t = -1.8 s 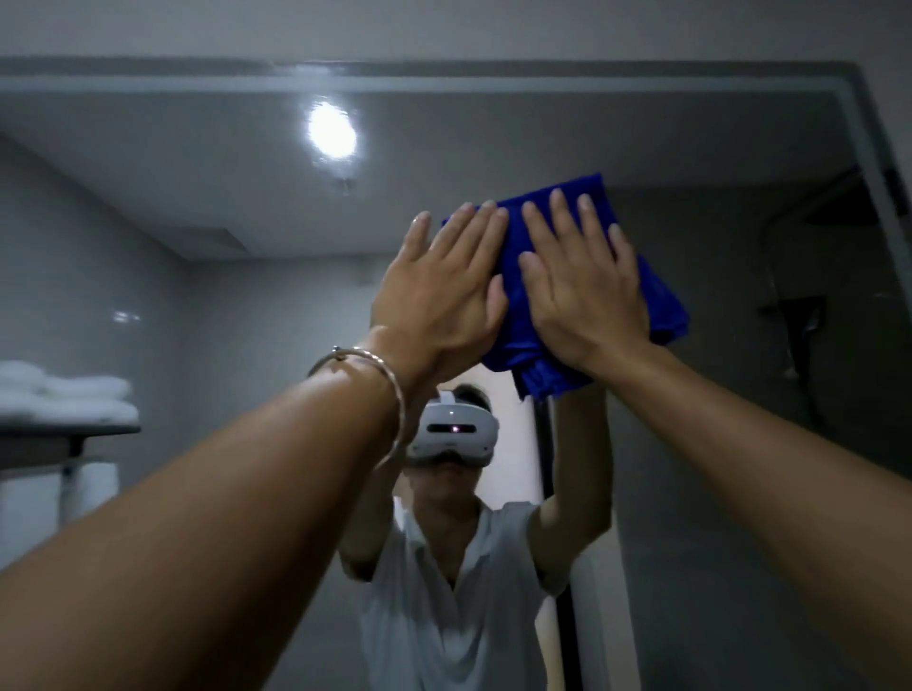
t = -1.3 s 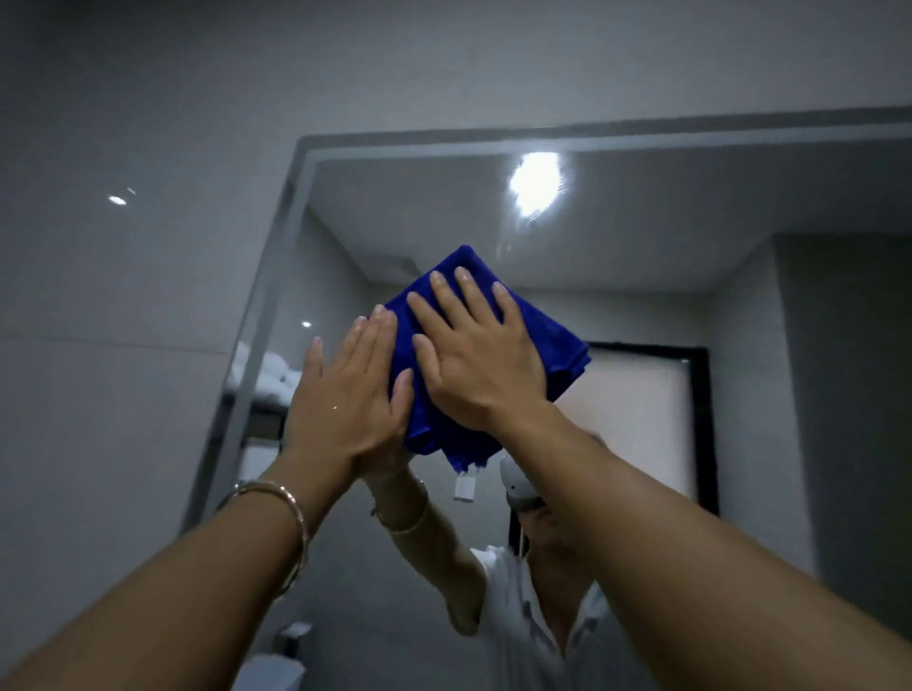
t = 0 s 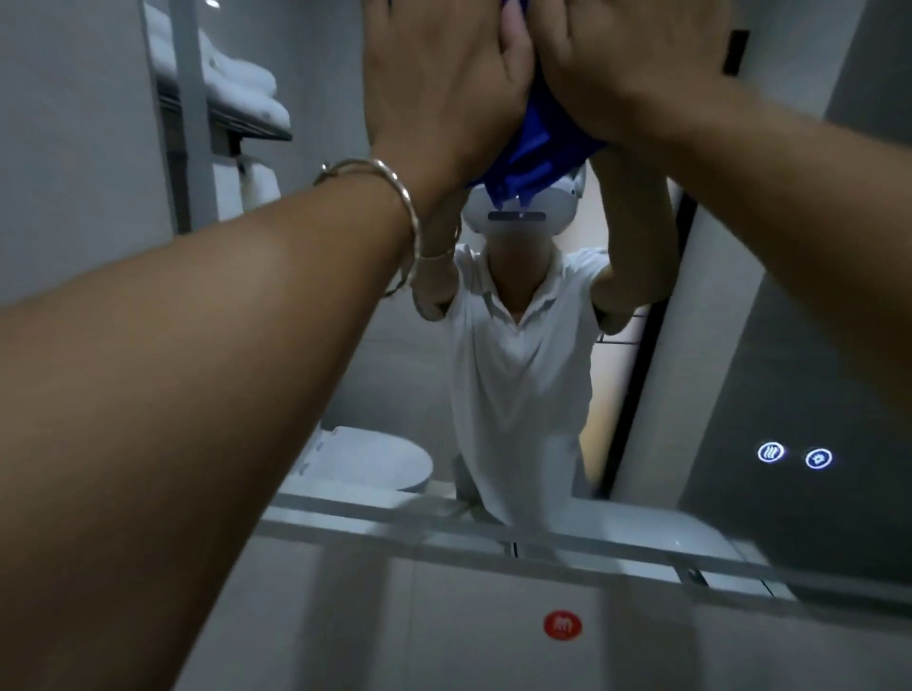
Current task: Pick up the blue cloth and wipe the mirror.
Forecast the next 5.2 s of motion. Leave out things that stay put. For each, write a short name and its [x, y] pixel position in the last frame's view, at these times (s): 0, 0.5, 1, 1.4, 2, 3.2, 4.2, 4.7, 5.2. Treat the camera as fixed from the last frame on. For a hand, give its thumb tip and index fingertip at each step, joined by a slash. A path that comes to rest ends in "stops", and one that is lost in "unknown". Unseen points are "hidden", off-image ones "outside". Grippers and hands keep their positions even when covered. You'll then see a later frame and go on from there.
blue cloth: [536, 71] [485, 150] [453, 323] [425, 412] [402, 469] outside [649, 145] [466, 338] [431, 443]
left hand: [509, 16]/[477, 45] [463, 178]/[443, 76] [427, 344]/[408, 261] [400, 429]/[378, 359] [382, 490]/[356, 428] outside [622, 153]/[638, 28] [447, 348]/[452, 271] [420, 455]/[425, 383]
right hand: [536, 0]/[532, 35] [493, 142]/[498, 49] [455, 321]/[451, 248] [422, 416]/[413, 350] [398, 483]/[382, 425] outside [665, 134]/[695, 34] [478, 340]/[494, 274] [436, 449]/[452, 392]

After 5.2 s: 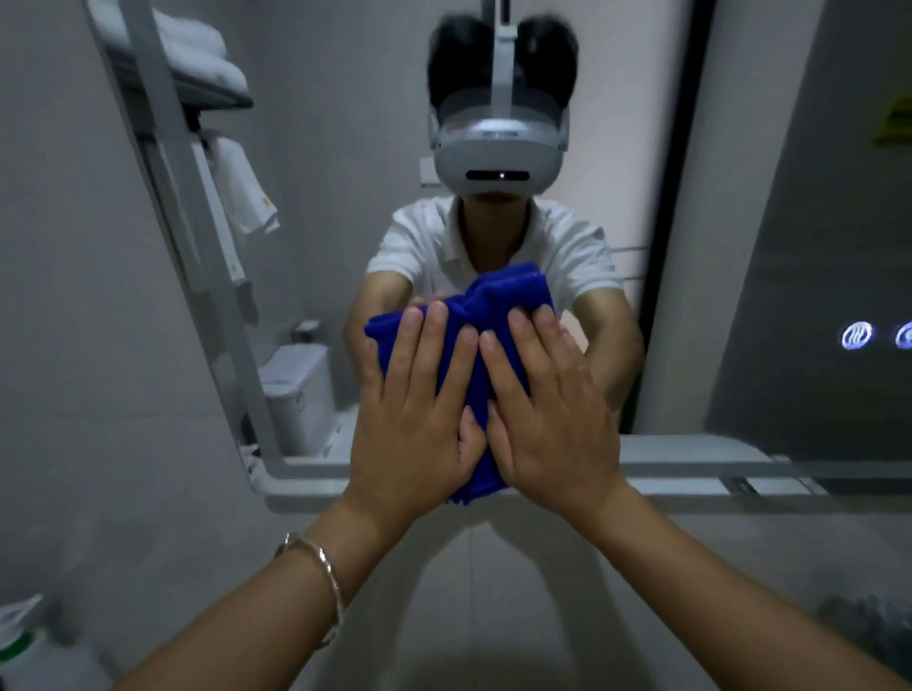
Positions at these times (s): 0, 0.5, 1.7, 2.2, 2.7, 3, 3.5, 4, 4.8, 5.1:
blue cloth: [479, 380] outside [483, 392] [515, 315] [642, 96] [661, 100] outside outside outside outside
left hand: [466, 398]/[465, 314] outside [470, 408]/[459, 328] [498, 321]/[485, 222] [620, 80]/outside [654, 79]/outside outside outside outside outside
right hand: [485, 386]/[494, 320] outside [489, 399]/[498, 333] [524, 303]/[526, 223] [664, 61]/outside [686, 61]/outside outside outside outside outside

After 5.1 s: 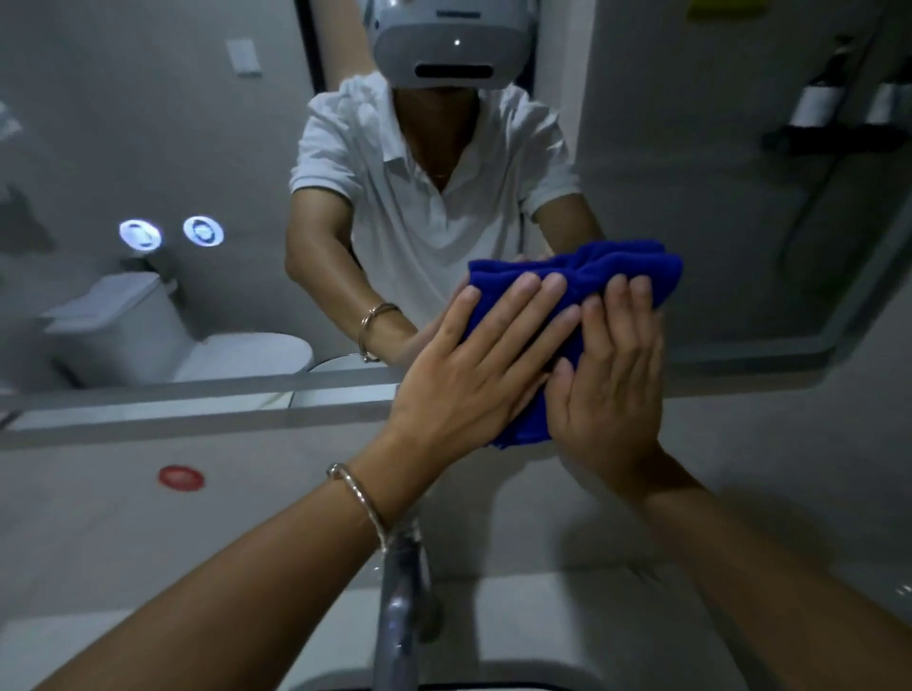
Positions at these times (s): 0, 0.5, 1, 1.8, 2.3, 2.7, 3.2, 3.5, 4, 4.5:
blue cloth: [567, 339] [105, 369] outside outside outside outside outside outside outside outside
left hand: [535, 361]/[560, 297] [108, 390]/[72, 321] outside unknown
right hand: [573, 348]/[609, 288] [139, 371]/[85, 303] outside unknown

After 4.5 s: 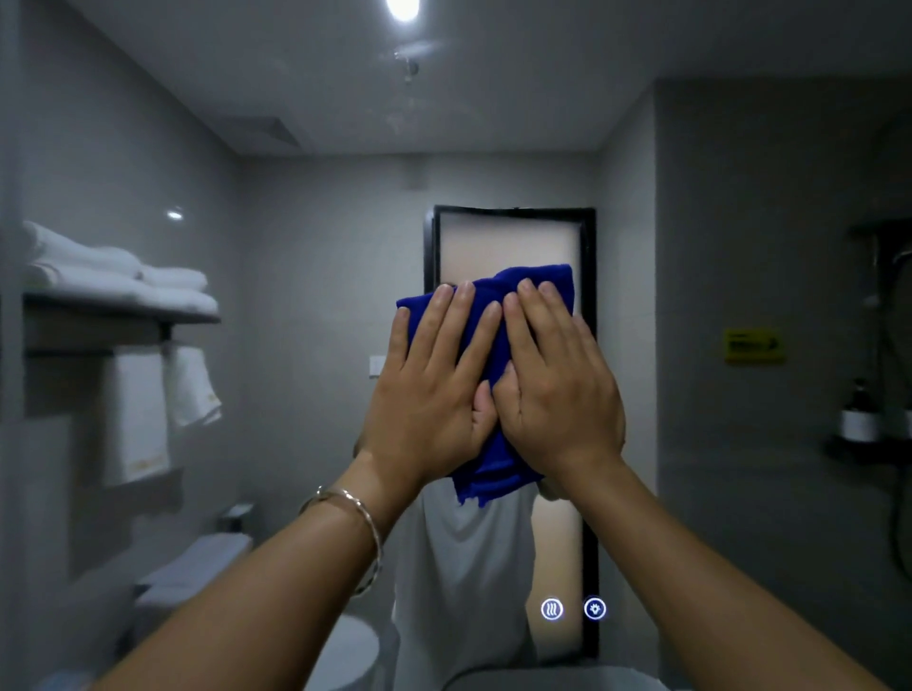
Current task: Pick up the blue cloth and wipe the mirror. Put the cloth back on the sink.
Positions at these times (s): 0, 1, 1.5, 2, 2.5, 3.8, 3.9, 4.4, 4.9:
blue cloth: [496, 376] [497, 443] [500, 484] [503, 402] [542, 267] outside outside hidden hidden
left hand: [480, 376]/[484, 298] [481, 443]/[485, 370] [483, 481]/[487, 408] [481, 409]/[494, 331] [527, 270]/[525, 193] outside outside unknown
right hand: [510, 357]/[518, 292] [508, 426]/[521, 361] [508, 467]/[522, 400] [517, 390]/[518, 316] [556, 251]/[551, 186] outside outside unknown

